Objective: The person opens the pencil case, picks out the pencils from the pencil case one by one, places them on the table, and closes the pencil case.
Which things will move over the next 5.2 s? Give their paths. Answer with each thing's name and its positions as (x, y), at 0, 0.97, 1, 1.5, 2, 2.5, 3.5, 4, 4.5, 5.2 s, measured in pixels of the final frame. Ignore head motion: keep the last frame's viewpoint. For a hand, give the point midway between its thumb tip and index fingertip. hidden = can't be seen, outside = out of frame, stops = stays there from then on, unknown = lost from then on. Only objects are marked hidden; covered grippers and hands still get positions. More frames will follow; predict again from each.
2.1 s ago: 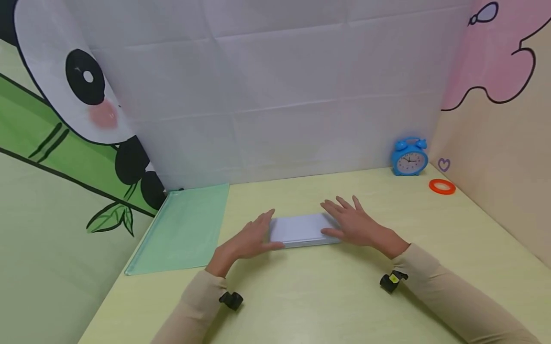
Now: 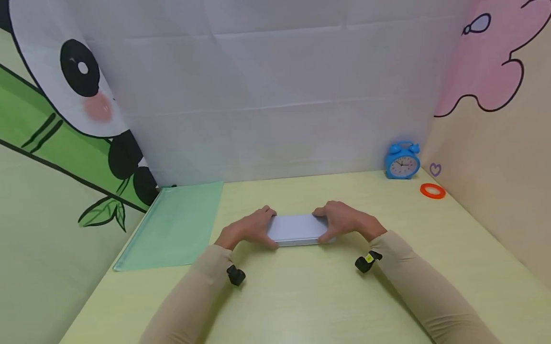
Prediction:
lavender pencil case: (298, 229) (297, 230) (297, 230) (296, 229) (297, 221) (295, 217) stops
left hand: (270, 230) (267, 229) (266, 229) (262, 223) (258, 222) (261, 226) stops
right hand: (308, 228) (313, 220) (313, 219) (317, 213) (322, 199) (318, 204) (317, 215) unknown

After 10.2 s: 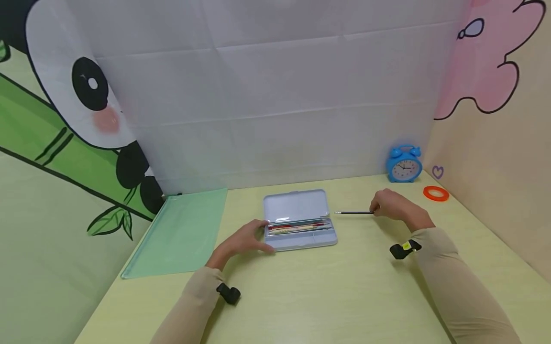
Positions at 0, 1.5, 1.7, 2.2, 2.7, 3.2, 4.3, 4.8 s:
right hand: (364, 214) (360, 215) (359, 215) (359, 216) (359, 216) (359, 216) (347, 208) (314, 217)

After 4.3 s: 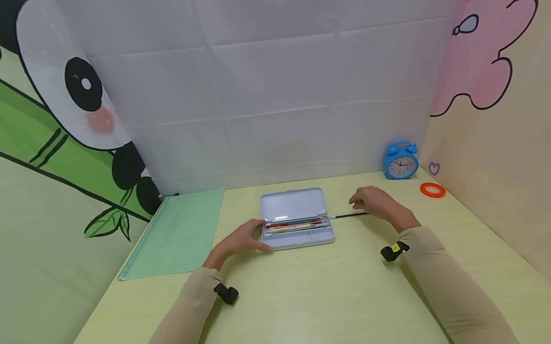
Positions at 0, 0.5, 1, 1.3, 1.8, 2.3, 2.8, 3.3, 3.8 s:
teal patterned pencil: (296, 220) (296, 220) (296, 220) (291, 221) (292, 222) (291, 222) (291, 222) (292, 220) (315, 210)
right hand: (344, 206) (312, 216) (294, 221) (290, 222) (290, 222) (290, 219) (289, 220) (290, 218) (313, 211)

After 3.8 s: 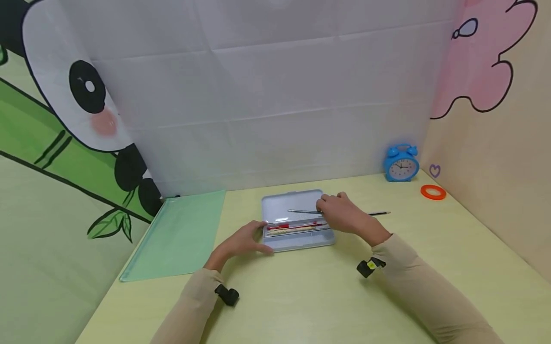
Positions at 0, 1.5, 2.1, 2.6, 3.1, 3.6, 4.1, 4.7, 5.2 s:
teal patterned pencil: (316, 212) (358, 219) stops
right hand: (314, 213) (354, 218) stops

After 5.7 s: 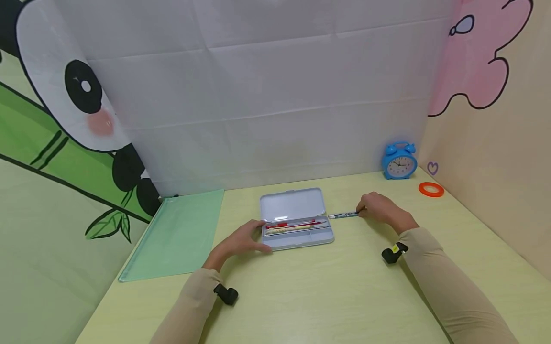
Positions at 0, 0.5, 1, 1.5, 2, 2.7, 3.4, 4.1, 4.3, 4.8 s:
right hand: (350, 214) (350, 214) (350, 214) (350, 214) (350, 211) (325, 211) (292, 229) stops

